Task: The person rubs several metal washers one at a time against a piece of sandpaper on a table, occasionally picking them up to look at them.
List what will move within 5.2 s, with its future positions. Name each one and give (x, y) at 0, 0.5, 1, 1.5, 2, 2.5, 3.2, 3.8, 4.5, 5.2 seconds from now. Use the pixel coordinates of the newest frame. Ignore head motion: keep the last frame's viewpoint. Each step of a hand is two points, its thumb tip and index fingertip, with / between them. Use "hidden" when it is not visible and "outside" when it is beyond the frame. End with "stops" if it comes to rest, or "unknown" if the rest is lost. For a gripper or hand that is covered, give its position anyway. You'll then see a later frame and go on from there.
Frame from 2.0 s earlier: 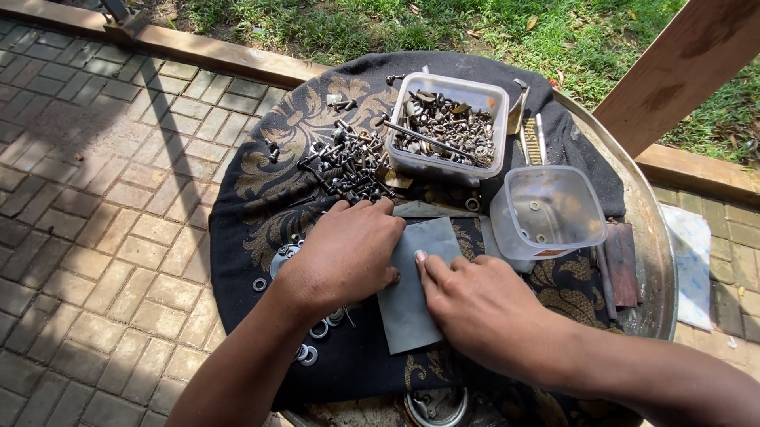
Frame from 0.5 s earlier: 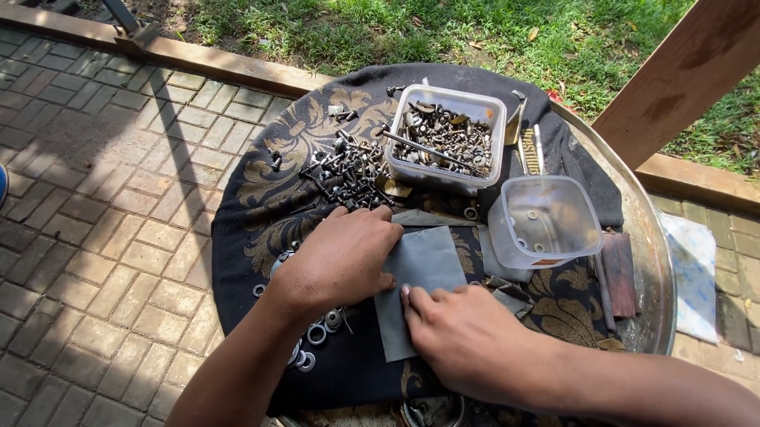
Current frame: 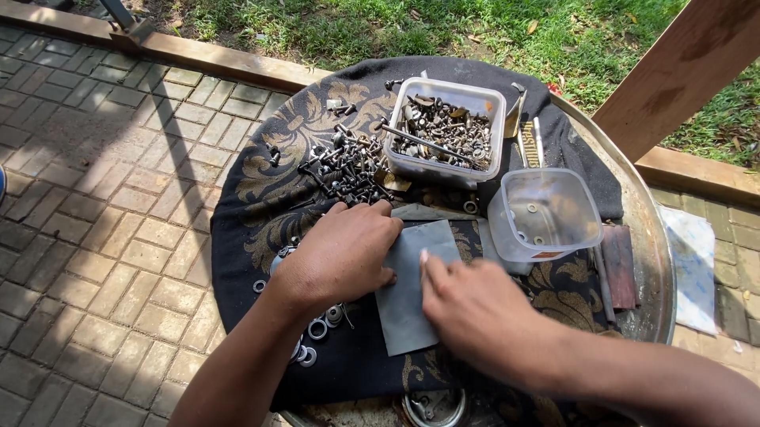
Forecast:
small metal washer: hidden hidden hidden hidden hidden (410, 297) (426, 277) hidden hidden hidden
right hand: (441, 290)/(419, 251) (445, 280)/(420, 239) (436, 280)/(417, 248) (421, 327)/(405, 293) (432, 273)/(425, 252) (428, 290)/(428, 290) (437, 281)/(437, 273) (431, 309)/(431, 295) (447, 300)/(412, 253) (437, 281)/(403, 240)

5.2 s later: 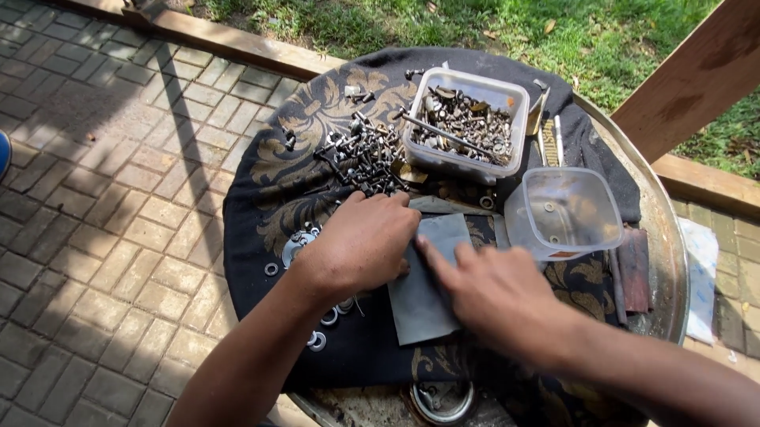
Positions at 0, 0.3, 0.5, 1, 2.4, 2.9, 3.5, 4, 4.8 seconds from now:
left hand: (401, 265)/(406, 236) (392, 257)/(402, 242) (398, 279)/(401, 244) (390, 294)/(402, 236) (401, 272)/(405, 237) (390, 277)/(401, 237) (390, 286)/(406, 233) stops
right hand: (455, 273)/(420, 231) (464, 269)/(421, 228) (456, 322)/(414, 276) (448, 346)/(406, 295) (433, 309)/(403, 262) (435, 327)/(403, 278) (442, 298)/(438, 286) (444, 290)/(438, 288) (439, 282)/(440, 308)

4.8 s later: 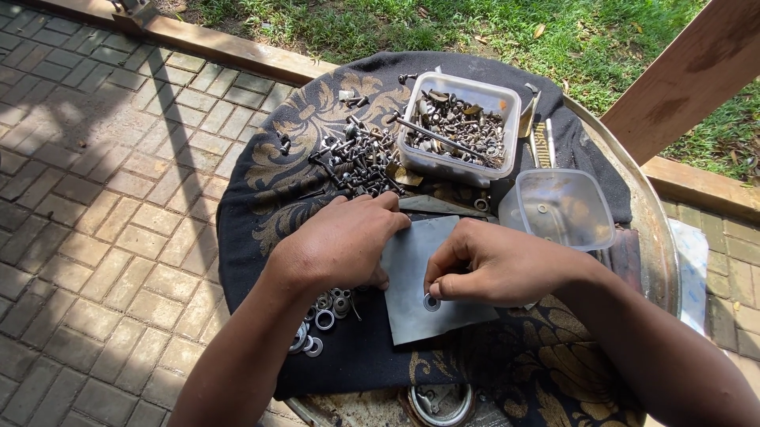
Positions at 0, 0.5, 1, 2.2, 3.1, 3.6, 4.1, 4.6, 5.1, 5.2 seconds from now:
small metal washer: (431, 302) (420, 315) (400, 324) (439, 207) (437, 208) (443, 214) (477, 219) (510, 223) (542, 227) (542, 227)
left hand: (382, 288)/(398, 236) (384, 288)/(401, 235) (385, 288)/(404, 233) (447, 216)/(453, 190) (449, 218)/(457, 193) (452, 224)/(460, 200) (447, 220)/(448, 202) (418, 225)/(420, 212) (400, 252)/(411, 234) (404, 253)/(413, 235)
right hand: (429, 284)/(430, 310) (416, 297)/(416, 323) (414, 308)/(399, 321) (461, 200)/(444, 209) (462, 204)/(443, 212) (463, 206)/(451, 220) (568, 190)/(586, 215) (456, 240)/(455, 235) (349, 339)/(331, 320) (343, 334)/(346, 318)

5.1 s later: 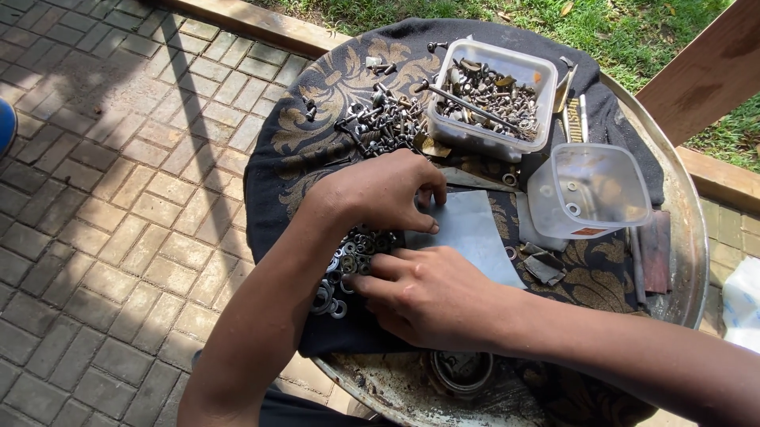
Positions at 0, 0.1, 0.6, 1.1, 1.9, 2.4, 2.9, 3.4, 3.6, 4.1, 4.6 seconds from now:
left hand: (428, 225)/(439, 207) (432, 226)/(441, 208) (434, 226)/(436, 208) (440, 218)/(440, 206) (431, 221)/(437, 198) (425, 212)/(436, 198) (423, 209)/(436, 192) (433, 215)/(440, 191) stops
right hand: (375, 308)/(357, 288) (368, 302)/(371, 287) (365, 294)/(347, 286) (369, 292)/(376, 281) (456, 255)/(448, 251) (444, 265)/(453, 264) (439, 270)/(453, 267) (461, 254)/(465, 247) (459, 241)/(469, 240) (451, 265)/(463, 265) (438, 278)/(438, 275)

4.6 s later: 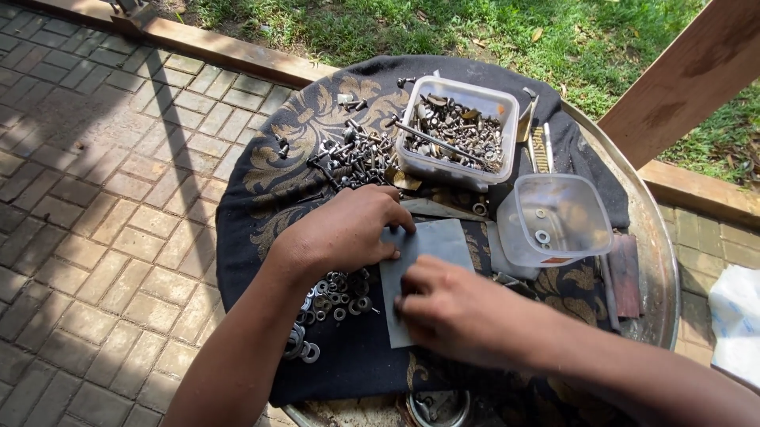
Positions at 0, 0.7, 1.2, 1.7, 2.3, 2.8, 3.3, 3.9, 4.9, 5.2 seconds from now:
left hand: (398, 254)/(408, 235) (387, 244)/(408, 239) (387, 244)/(410, 239) (386, 244)/(410, 239) (376, 238)/(403, 247) (375, 240)/(407, 241) (385, 245)/(410, 242) (387, 245)/(410, 238) (375, 241)/(406, 241) (378, 245)/(412, 243)
right hand: (409, 322)/(409, 319) (390, 288)/(396, 290) (388, 313)/(391, 311) (388, 324)/(390, 320) (393, 291)/(404, 292) (392, 298)/(402, 295) (392, 303)/(393, 296) (393, 312)/(390, 305) (388, 310)/(395, 308) (388, 341)/(396, 335)

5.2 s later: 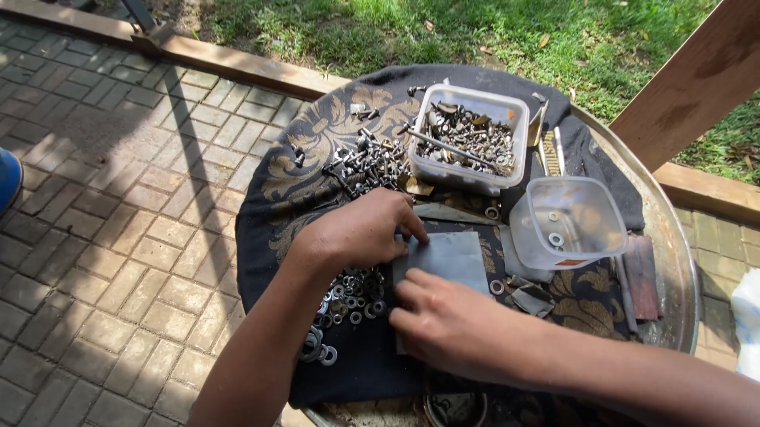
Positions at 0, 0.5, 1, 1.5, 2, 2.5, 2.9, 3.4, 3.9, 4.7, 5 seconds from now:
left hand: (395, 243)/(426, 241) (392, 242)/(424, 240) (389, 243)/(424, 242) (391, 241)/(422, 240) (392, 245)/(398, 255) (389, 244)/(425, 244) stops
right hand: (405, 334)/(414, 329) (405, 340)/(412, 338) (413, 343)/(414, 336) (414, 319)/(416, 311) (416, 281)/(418, 276) (404, 326)/(413, 317) (419, 276)/(420, 267) (405, 327)/(402, 318) (432, 290)/(431, 280) (429, 320)/(430, 313) (434, 320)/(433, 308)

